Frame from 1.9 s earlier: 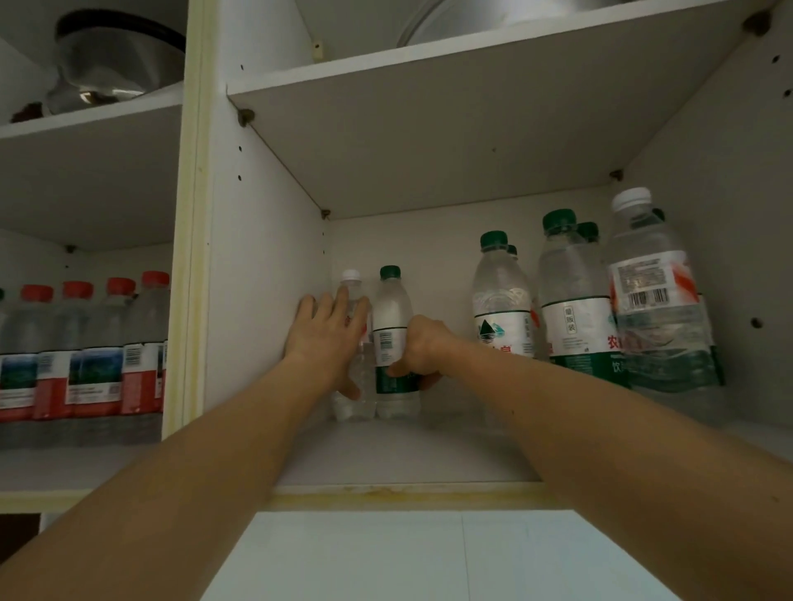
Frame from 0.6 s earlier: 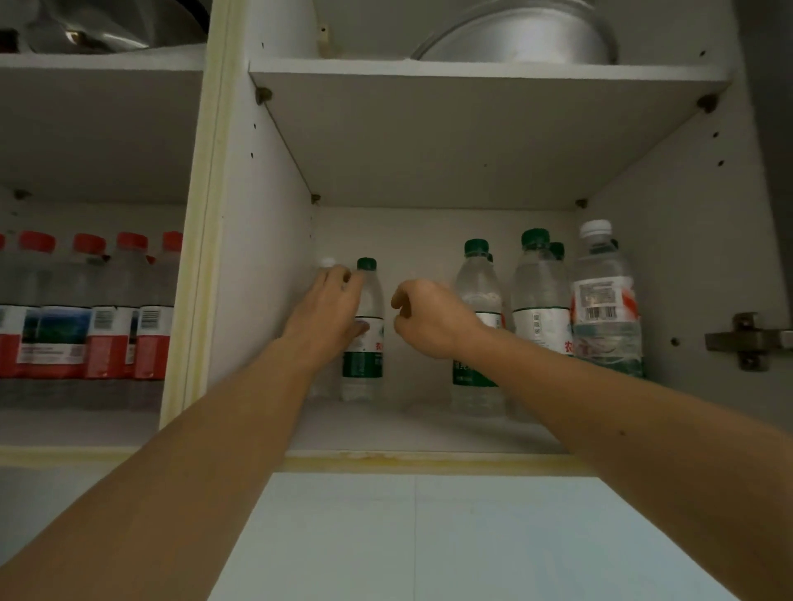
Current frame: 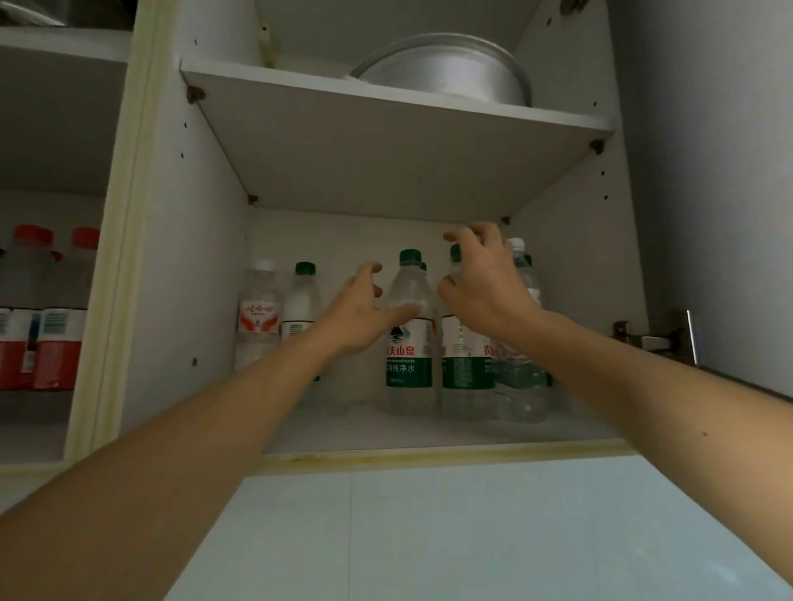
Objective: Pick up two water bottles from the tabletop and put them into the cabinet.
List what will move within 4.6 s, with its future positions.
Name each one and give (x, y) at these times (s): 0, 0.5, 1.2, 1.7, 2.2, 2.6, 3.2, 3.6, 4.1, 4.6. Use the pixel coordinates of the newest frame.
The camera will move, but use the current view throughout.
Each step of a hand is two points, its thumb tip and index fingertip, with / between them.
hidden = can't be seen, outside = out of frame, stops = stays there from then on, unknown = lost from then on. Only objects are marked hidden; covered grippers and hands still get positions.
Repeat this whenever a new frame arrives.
green-capped bottle with green label: (410, 335) (401, 332) (332, 334) (333, 336) (336, 335) (341, 335) (340, 337) (337, 336) (347, 329) (347, 329)
green-capped bottle with red label: (430, 325) (430, 325) (430, 325) (390, 332) (382, 335) (380, 335) (379, 336) (378, 334) (377, 334) (383, 329)
left hand: (419, 307)/(383, 261) (417, 329)/(393, 279) (357, 330)/(337, 294) (357, 335)/(329, 275) (338, 373)/(343, 268) (343, 370)/(347, 273) (355, 367)/(349, 282) (342, 374)/(346, 284) (338, 354)/(332, 278) (421, 296)/(387, 225)
right hand: (444, 278)/(448, 232) (425, 256)/(431, 209) (376, 270)/(422, 252) (386, 309)/(403, 279) (366, 334)/(399, 282) (369, 344)/(392, 303) (371, 352)/(402, 297) (377, 352)/(394, 302) (369, 338)/(397, 310) (463, 269)/(457, 244)

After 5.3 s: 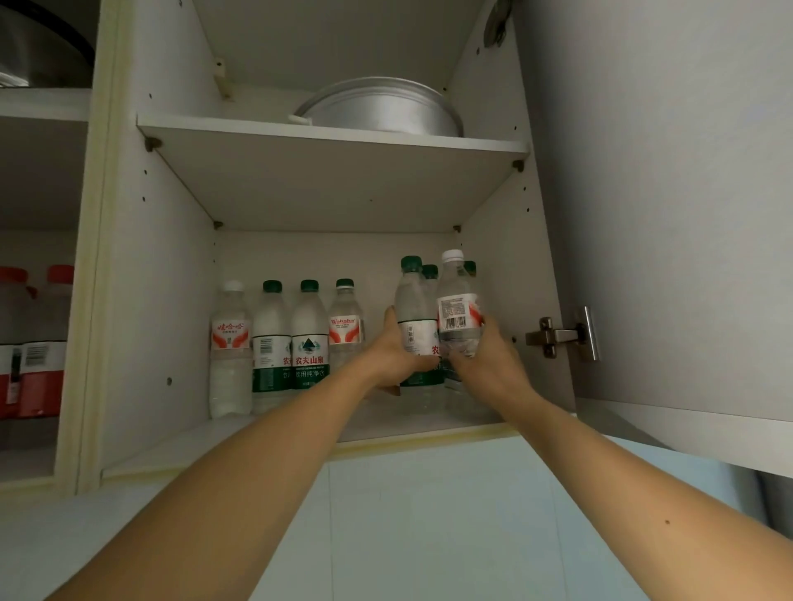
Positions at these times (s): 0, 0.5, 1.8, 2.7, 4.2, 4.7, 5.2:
green-capped bottle with green label: (418, 332) (344, 338) (220, 344) stops
white-capped bottle with red label: (460, 325) (400, 332) (291, 332) stops
green-capped bottle with green label: (432, 297) (432, 297) (432, 297) (410, 340) (381, 341) stops
green-capped bottle with yellow neck ring: (475, 297) (475, 297) (475, 297) (451, 336) (416, 338) stops
left hand: (438, 363)/(408, 310) (364, 365)/(337, 304) (359, 332)/(335, 269) (423, 357)/(413, 281) (396, 377)/(389, 297) (352, 378)/(359, 296) (357, 377)/(363, 297)
right hand: (444, 346)/(468, 319) (391, 361)/(400, 325) (434, 293)/(445, 272) (440, 361)/(453, 340) (412, 364)/(418, 350) (407, 366)/(426, 346) (416, 378)/(431, 339)

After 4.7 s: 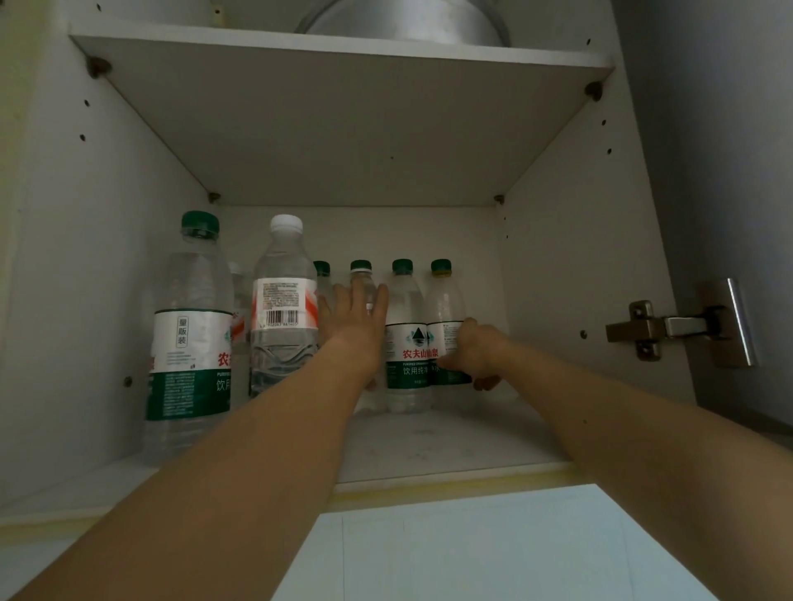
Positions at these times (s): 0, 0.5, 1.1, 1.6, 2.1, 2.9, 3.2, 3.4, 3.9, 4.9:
white-capped bottle with red label: (284, 322) (284, 322) (284, 322) (288, 324) (306, 326) (481, 321) (494, 321) (499, 325) (489, 328) (479, 328)
left hand: (368, 381)/(377, 279) (375, 380)/(383, 280) (357, 322)/(329, 268) (231, 352)/(209, 313) (229, 342)/(210, 298) (258, 385)/(251, 326) (288, 374)/(270, 319) (281, 371)/(258, 322) (282, 373)/(257, 324) (280, 382)/(258, 340)
right hand: (437, 367)/(460, 342) (449, 383)/(467, 334) (457, 348)/(463, 334) (274, 329)/(300, 293) (263, 360)/(297, 311) (456, 381)/(491, 307) (480, 382)/(502, 318) (489, 381)/(510, 330) (470, 371)/(509, 320) (457, 350)/(468, 327)

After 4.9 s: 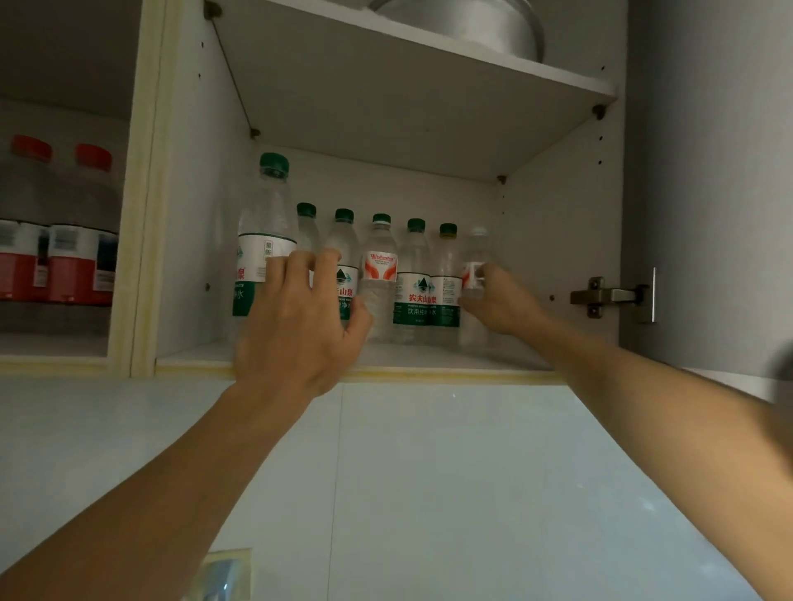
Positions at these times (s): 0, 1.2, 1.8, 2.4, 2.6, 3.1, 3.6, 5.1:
white-capped bottle with red label: (476, 285) hidden hidden hidden hidden hidden hidden (492, 274)
green-capped bottle with green label: hidden hidden outside outside outside outside outside (333, 565)
white-capped bottle with red label: hidden outside outside outside outside outside outside (599, 584)
left hand: (359, 298)/(332, 268) outside outside outside outside outside outside (395, 590)/(318, 445)
right hand: (459, 299)/(467, 283) outside outside outside outside outside outside outside/(506, 523)

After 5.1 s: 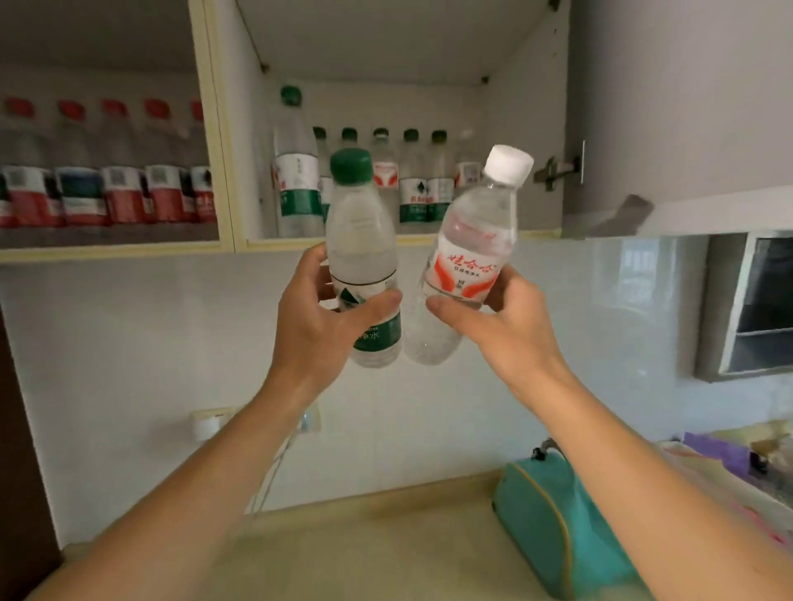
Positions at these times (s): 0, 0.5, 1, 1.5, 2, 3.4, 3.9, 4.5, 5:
green-capped bottle with green label: (364, 260) (363, 111) (360, 147) (364, 162) (367, 155) hidden hidden hidden hidden
white-capped bottle with red label: (468, 258) (446, 111) (423, 136) (414, 149) stops
left hand: (395, 292)/(353, 247) (398, 135)/(347, 100) (382, 148)/(358, 143) (387, 164)/(362, 159) (357, 159)/(342, 152) outside outside outside outside
right hand: (432, 302)/(450, 273) (406, 162)/(427, 139) (399, 162)/(408, 154) (393, 176)/(404, 164) (411, 163)/(416, 148) outside outside outside outside

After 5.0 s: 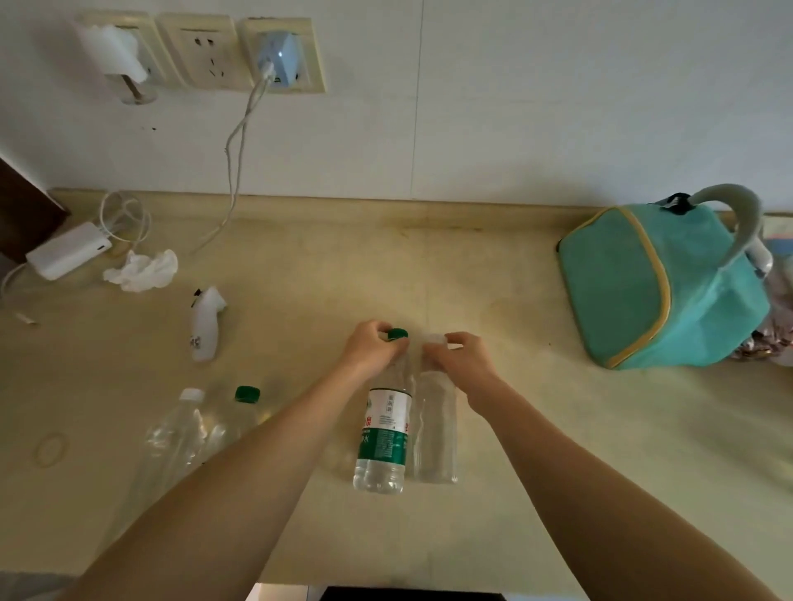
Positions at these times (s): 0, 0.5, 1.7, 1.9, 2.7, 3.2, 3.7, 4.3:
green-capped bottle with green label: (385, 413) (383, 364) (376, 338) (376, 336) (360, 329) (240, 76) hidden hidden
clear bottle with wide white cap: (435, 413) (438, 361) (438, 345) (438, 342) (448, 333) (642, 156) hidden hidden
left hand: (407, 340)/(394, 330) (390, 295)/(385, 269) (403, 362)/(370, 317) (402, 367)/(370, 330) (388, 375)/(355, 330) (354, 257)/(251, 79) unknown
right hand: (423, 344)/(439, 339) (432, 312)/(452, 280) (430, 378)/(445, 327) (423, 381)/(437, 337) (416, 381)/(446, 346) (483, 296)/(573, 230) unknown

